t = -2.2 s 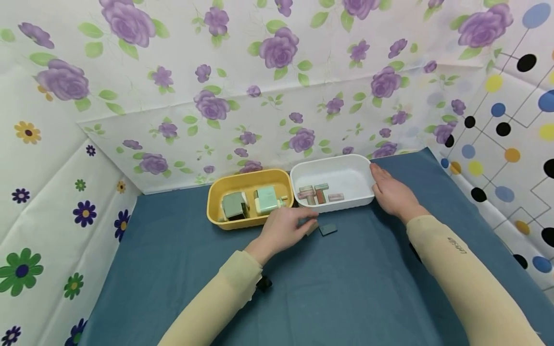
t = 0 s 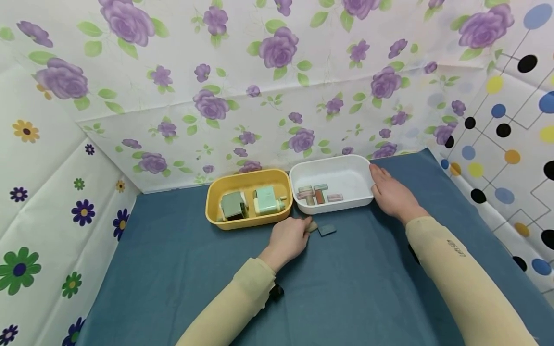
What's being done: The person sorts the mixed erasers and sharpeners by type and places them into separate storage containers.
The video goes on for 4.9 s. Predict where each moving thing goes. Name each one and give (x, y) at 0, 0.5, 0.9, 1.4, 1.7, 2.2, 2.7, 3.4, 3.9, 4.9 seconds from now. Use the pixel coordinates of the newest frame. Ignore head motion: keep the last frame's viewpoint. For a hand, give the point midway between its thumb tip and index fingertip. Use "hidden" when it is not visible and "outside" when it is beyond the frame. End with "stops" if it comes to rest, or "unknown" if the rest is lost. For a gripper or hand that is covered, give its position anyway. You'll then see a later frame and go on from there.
tan eraser: (312, 227) (311, 226) (328, 216) (331, 190) (326, 186) (336, 187) stops
left hand: (307, 226) (306, 225) (325, 215) (326, 190) (322, 184) (333, 184) stops

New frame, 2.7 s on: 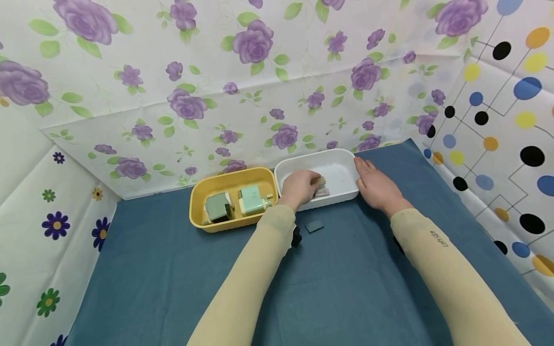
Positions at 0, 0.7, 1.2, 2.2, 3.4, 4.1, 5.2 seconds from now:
left hand: (316, 180) (316, 180) (319, 181) (316, 180) (306, 184) (310, 220) (308, 226)

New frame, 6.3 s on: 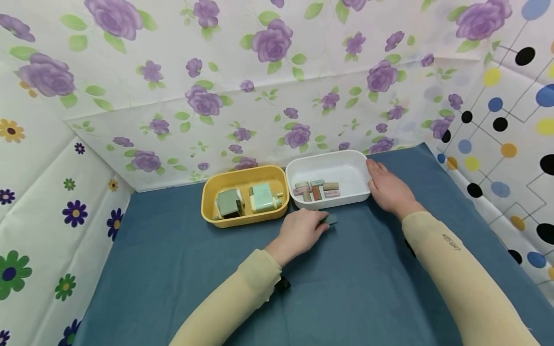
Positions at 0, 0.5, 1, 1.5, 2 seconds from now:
dark teal eraser: (330, 219) (319, 192) (309, 174) (303, 173) (311, 173)
left hand: (325, 221) (317, 194) (305, 178) (298, 178) (301, 180)

